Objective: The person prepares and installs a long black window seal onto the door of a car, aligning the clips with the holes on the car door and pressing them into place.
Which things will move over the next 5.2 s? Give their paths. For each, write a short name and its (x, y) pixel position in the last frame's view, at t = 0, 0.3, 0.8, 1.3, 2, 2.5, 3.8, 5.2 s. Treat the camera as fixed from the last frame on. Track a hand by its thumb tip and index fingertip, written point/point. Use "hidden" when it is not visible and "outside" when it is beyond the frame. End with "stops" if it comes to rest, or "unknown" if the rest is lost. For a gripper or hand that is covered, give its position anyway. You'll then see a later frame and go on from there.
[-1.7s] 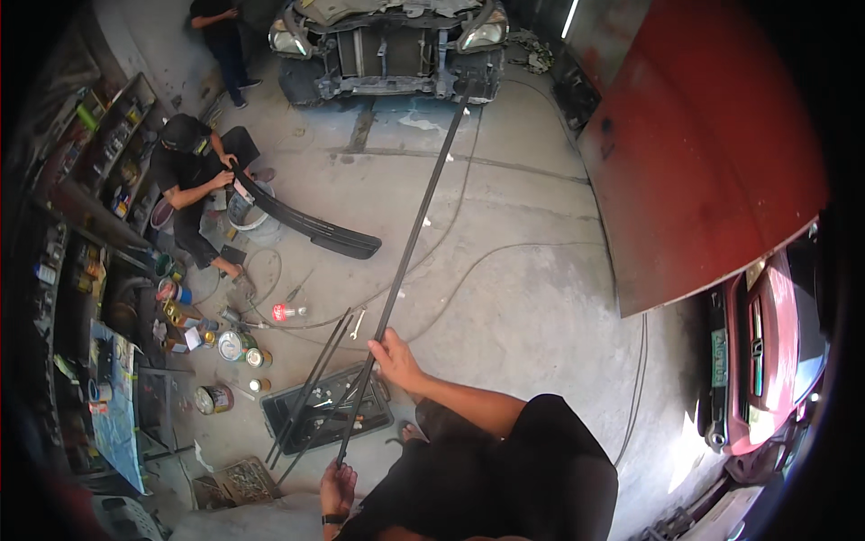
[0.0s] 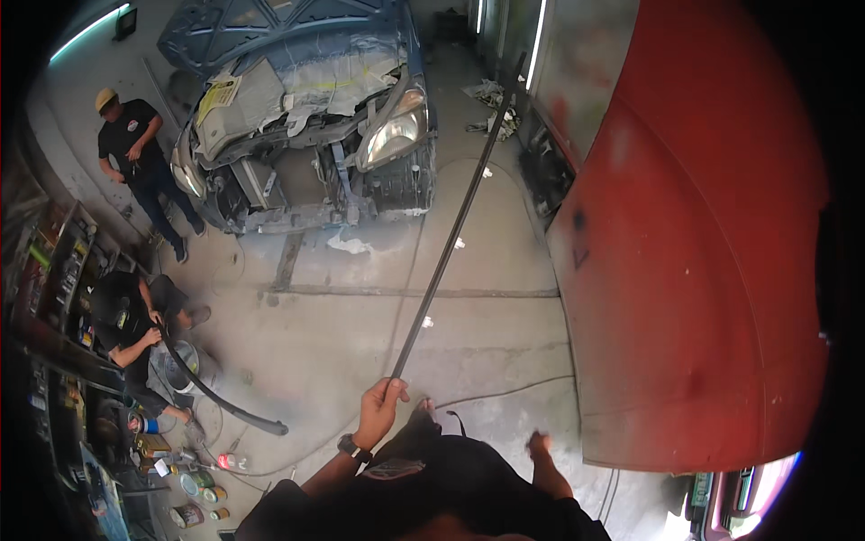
long black window seal: (439, 270) (448, 173) (471, 109) (460, 72) (449, 46) (438, 45) (431, 56) (413, 47)
left hand: (398, 383)/(407, 389) (423, 258)/(430, 267) (460, 157)/(464, 167) (463, 95)/(465, 101) (452, 60)/(451, 63) (438, 50)/(436, 52) (425, 61)/(412, 53) (416, 53)/(413, 56)
right hand: (531, 429)/(534, 431) (529, 443)/(527, 453) (541, 180)/(543, 184) (514, 125)/(515, 127) (471, 41)/(469, 36) (444, 41)/(436, 37) (430, 42)/(425, 41) (415, 42)/(410, 40)

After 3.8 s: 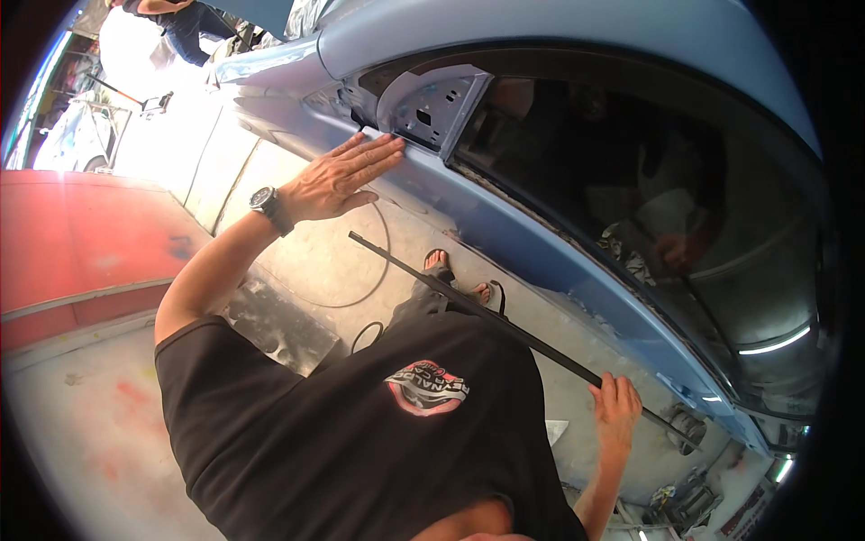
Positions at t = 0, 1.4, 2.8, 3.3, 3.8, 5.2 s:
long black window seal: (520, 334) (504, 222) (525, 220) (526, 221) (522, 217) (525, 223)
left hand: (371, 199)/(402, 153) (359, 144)/(357, 132) (377, 139)/(371, 127) (377, 138)/(370, 127) (381, 138)/(371, 125) (387, 143)/(377, 130)
right hand: (590, 390)/(607, 376) (612, 319)/(629, 300) (621, 311)/(643, 297) (627, 309)/(647, 297) (633, 311)/(651, 297) (623, 318)/(643, 310)

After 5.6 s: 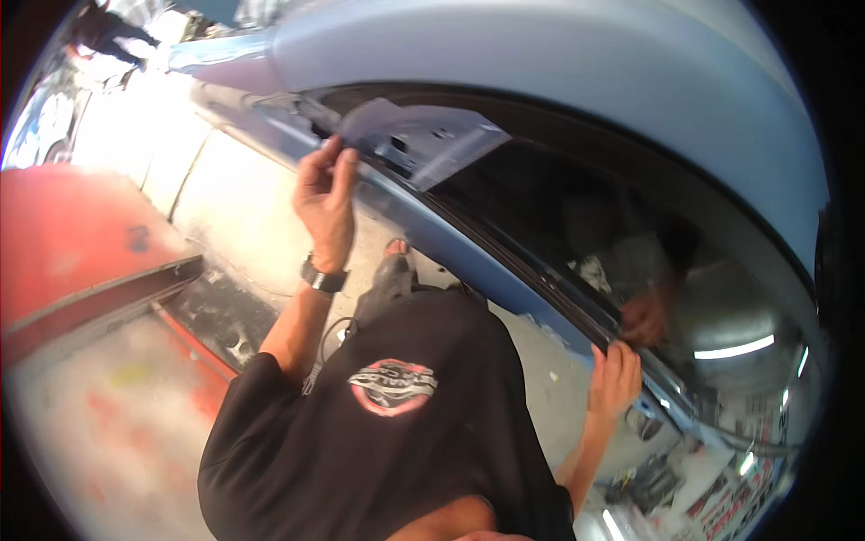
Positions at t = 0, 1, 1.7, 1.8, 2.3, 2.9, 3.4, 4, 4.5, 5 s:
long black window seal: (503, 261) (540, 296) (575, 323) (521, 279) (502, 273) (508, 277) (509, 273) (506, 278) (574, 345) (542, 309)
left hand: (349, 157)/(338, 141) (316, 154)/(311, 137) (544, 346)/(580, 331) (556, 337)/(588, 324) (559, 337)/(589, 324) (570, 341)/(589, 324) (570, 338)/(596, 322) (571, 342)/(593, 327) (569, 352)/(590, 333) (574, 341)/(596, 325)
right hand: (591, 346)/(613, 340) (579, 340)/(603, 340) (582, 342)/(602, 341) (583, 347)/(604, 344) (629, 377)/(649, 372) (637, 382)/(650, 373) (635, 379)/(647, 370) (629, 383)/(645, 375) (619, 384)/(639, 378) (625, 378)/(642, 372)

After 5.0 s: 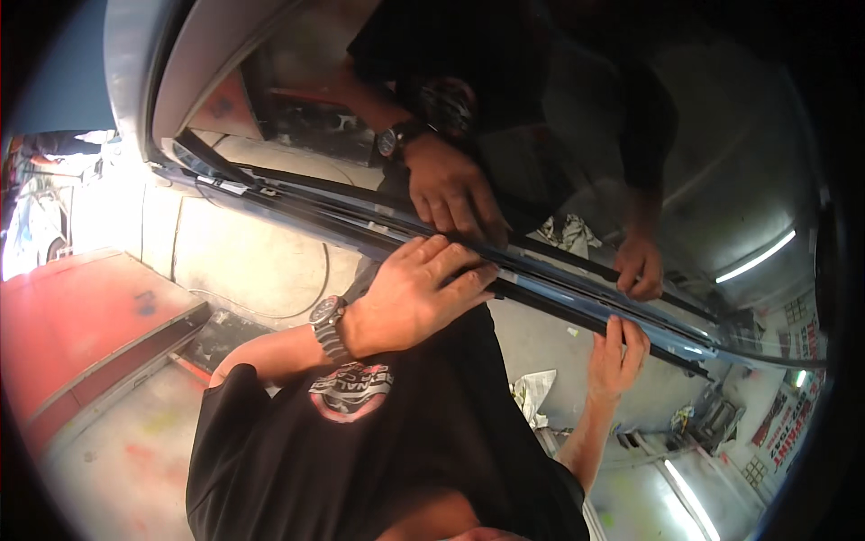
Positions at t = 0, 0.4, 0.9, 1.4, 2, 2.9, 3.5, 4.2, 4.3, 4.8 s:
long black window seal: (439, 266) (424, 267) (444, 269) (494, 286) (497, 289) (478, 280) (382, 229) (370, 222) stops
left hand: (477, 295)/(491, 269) (471, 302)/(485, 281) (476, 294)/(490, 273) (469, 291)/(486, 270) (476, 292)/(486, 268) (464, 293)/(477, 268) (440, 292)/(461, 268) (431, 282)/(452, 268) (432, 282)/(454, 268) (424, 279)/(445, 262)
right hand: (598, 328)/(614, 316) (599, 327)/(616, 317) (595, 326)/(612, 312) (590, 330)/(608, 312) (588, 327)/(607, 311) (586, 320)/(598, 304) (600, 315)/(616, 301) (603, 318)/(622, 303) stops

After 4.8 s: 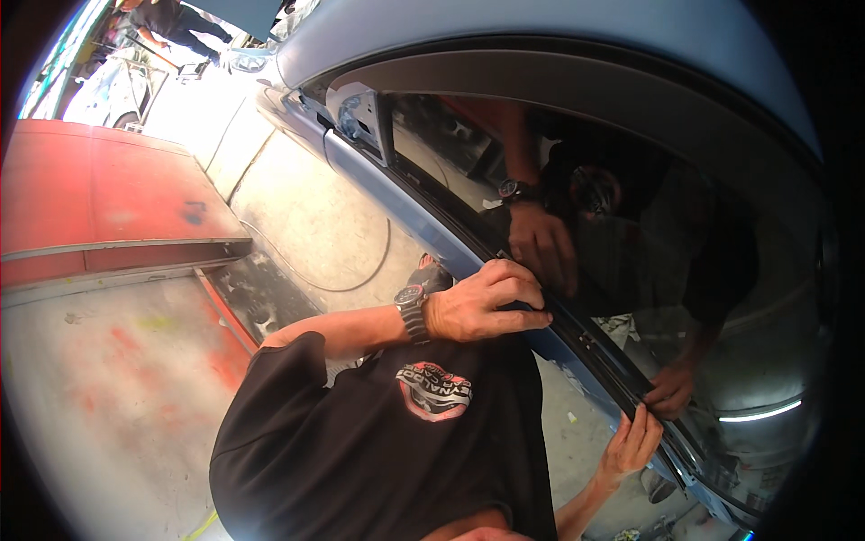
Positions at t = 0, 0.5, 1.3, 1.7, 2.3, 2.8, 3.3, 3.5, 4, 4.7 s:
long black window seal: (487, 254) (488, 254) (503, 265) (502, 265) (501, 268) (504, 274) (511, 271) (510, 271) (529, 276) (540, 272)
left hand: (518, 323)/(545, 317) (520, 311)/(538, 313) (384, 189)/(369, 158) (389, 191)/(373, 159) (392, 192)/(370, 159) (400, 193)/(365, 159) (396, 190)/(371, 158) (394, 189)/(373, 160) (392, 180)/(385, 158) (403, 184)/(401, 159)
right hand: (628, 412)/(646, 405) (629, 413)/(647, 410) (630, 415)/(649, 409) (633, 414)/(653, 409) (635, 414)/(653, 413) (632, 421)/(649, 421) (639, 412)/(657, 409) (640, 411)/(657, 409) (644, 403)/(657, 404) (650, 400)/(662, 402)

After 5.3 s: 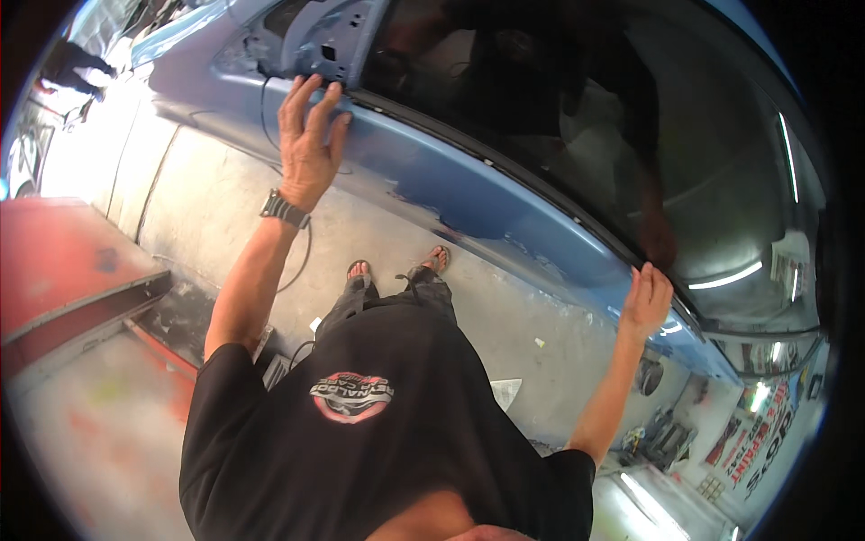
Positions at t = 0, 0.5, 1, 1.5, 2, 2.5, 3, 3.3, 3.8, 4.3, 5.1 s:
long black window seal: (503, 164) (525, 177) (546, 189) (555, 195) (560, 198) (518, 173) (547, 191) (512, 170) stops
left hand: (343, 115)/(340, 85) (340, 112)/(338, 80) (339, 108)/(339, 78) (339, 106)/(341, 77) (342, 106)/(343, 77) (344, 111)/(346, 80) (343, 111)/(347, 81) (344, 111)/(352, 83) (344, 110)/(355, 84) (304, 78)/(302, 73) (317, 76)/(297, 74)
right hand: (637, 270)/(650, 263) (633, 269)/(646, 262) (631, 272)/(645, 262) (649, 286)/(663, 281) (646, 287)/(659, 281) (648, 290)/(660, 280) (474, 153)/(484, 131) (402, 124)/(397, 106) (403, 125)/(402, 115) (416, 127)/(410, 112) (411, 128)/(407, 115)

